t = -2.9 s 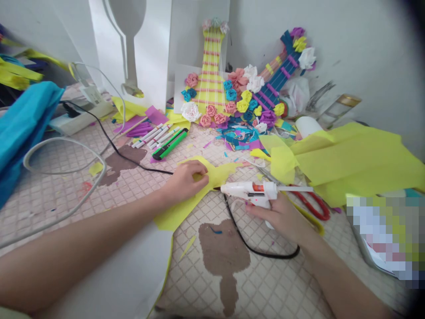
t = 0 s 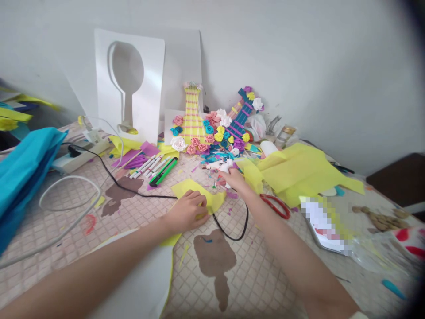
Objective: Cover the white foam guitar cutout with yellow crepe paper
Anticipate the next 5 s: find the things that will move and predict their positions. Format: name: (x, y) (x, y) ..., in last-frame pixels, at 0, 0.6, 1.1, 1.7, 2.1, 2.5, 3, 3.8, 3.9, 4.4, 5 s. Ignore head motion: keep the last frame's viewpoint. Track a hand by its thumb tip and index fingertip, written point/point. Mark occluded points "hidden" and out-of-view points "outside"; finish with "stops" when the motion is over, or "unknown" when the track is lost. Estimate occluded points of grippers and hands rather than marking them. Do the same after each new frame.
thin wooden stick: hidden (257, 205) (256, 202) (252, 200) (222, 197) (215, 203) (218, 200) (219, 203) stops
left hand: (210, 216)/(206, 219) (193, 191)/(197, 191) (196, 195)/(200, 193) (200, 199)/(204, 196) (193, 199)/(202, 188) (196, 197)/(204, 192) (198, 199)/(206, 197) (200, 200)/(205, 198) (200, 200)/(205, 198) (200, 202)/(205, 198) (202, 204)/(205, 198)
right hand: (219, 172)/(221, 177) (244, 185)/(243, 188) (264, 209)/(260, 210) (259, 203)/(259, 207) (225, 198)/(220, 200) (221, 201)/(216, 204) (226, 199)/(222, 202) (228, 201)/(225, 204) (228, 203)/(225, 206) (231, 204)/(227, 207) (227, 205)/(224, 206)

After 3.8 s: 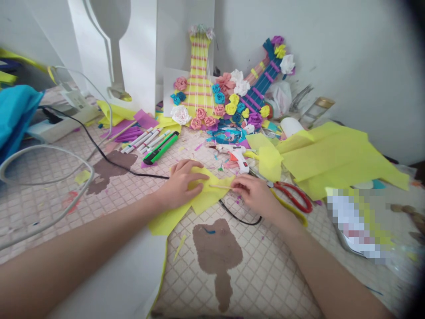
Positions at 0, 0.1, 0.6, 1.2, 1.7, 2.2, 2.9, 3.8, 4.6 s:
white foam guitar cutout with yellow crepe paper: (153, 234) (153, 234) (153, 234) (152, 235) (152, 234) (152, 233) (124, 222) (120, 214) (113, 220)
white hot glue gun: (234, 155) (234, 155) (234, 155) (234, 155) (234, 155) (234, 155) (234, 155) (236, 153) (251, 146)
thin wooden stick: (224, 188) (224, 188) (229, 189) (228, 190) (231, 186) (237, 177) (285, 225) (288, 240) (288, 240)
left hand: (201, 184)/(208, 181) (201, 184)/(208, 181) (202, 186)/(208, 182) (204, 189)/(208, 182) (204, 189)/(208, 179) (199, 178)/(204, 170) (172, 151)/(176, 146) (153, 195)/(151, 169) (143, 198)/(144, 173)
right hand: (236, 187)/(232, 190) (236, 189)/(232, 193) (239, 191)/(235, 194) (234, 191)/(230, 193) (240, 189)/(235, 191) (246, 182)/(238, 180) (300, 233)/(290, 230) (240, 164)/(245, 167) (243, 151)/(246, 151)

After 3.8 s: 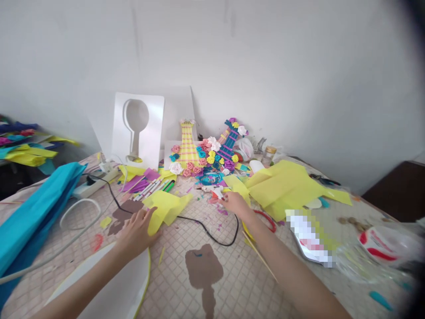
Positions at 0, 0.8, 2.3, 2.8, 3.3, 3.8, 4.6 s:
white foam guitar cutout with yellow crepe paper: (136, 244) (131, 249) (118, 250) (109, 256) (119, 243) stops
white hot glue gun: (216, 191) (225, 185) (192, 204) (191, 202) (209, 193) (208, 194) (222, 191)
left hand: (158, 230)/(157, 210) (150, 233)/(152, 214) (141, 228)/(126, 202) (134, 235)/(117, 212) (150, 217)/(142, 204) (192, 202)/(192, 207) (185, 195)/(183, 198)
right hand: (219, 199)/(224, 201) (221, 189)/(223, 189) (218, 214)/(215, 215) (196, 211)/(197, 208) (211, 201)/(211, 200) (212, 207)/(212, 202) (222, 197)/(221, 197)

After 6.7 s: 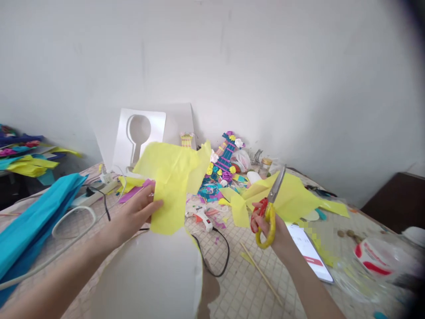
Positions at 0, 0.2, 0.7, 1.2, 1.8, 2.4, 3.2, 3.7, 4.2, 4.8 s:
white foam guitar cutout with yellow crepe paper: (165, 234) (176, 238) (176, 258) (170, 258) (175, 262) (176, 263) (177, 268) stops
scissors with red and yellow handles: (268, 208) (247, 199) (235, 212) (228, 219) (219, 226) (219, 225) (227, 225) stops
left hand: (166, 206)/(167, 192) (180, 203)/(184, 196) (189, 218)/(186, 221) (180, 220)/(177, 223) (184, 224)/(182, 228) (185, 225)/(183, 229) (188, 230)/(183, 233) (190, 233)/(184, 236) stops
right hand: (256, 214)/(253, 206) (239, 197)/(235, 190) (228, 219)/(230, 204) unknown

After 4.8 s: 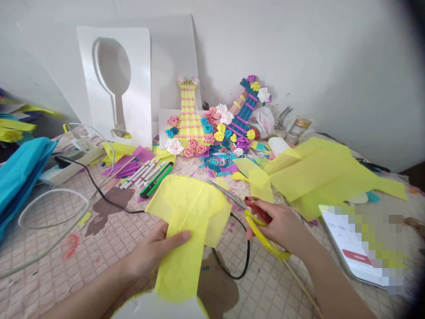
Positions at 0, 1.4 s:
white foam guitar cutout with yellow crepe paper: (177, 284) (191, 311)
scissors with red and yellow handles: (250, 211) (288, 210)
left hand: (197, 233)/(188, 227) (187, 314)/(205, 291)
right hand: (251, 221)/(249, 221) (278, 237)/(255, 225)

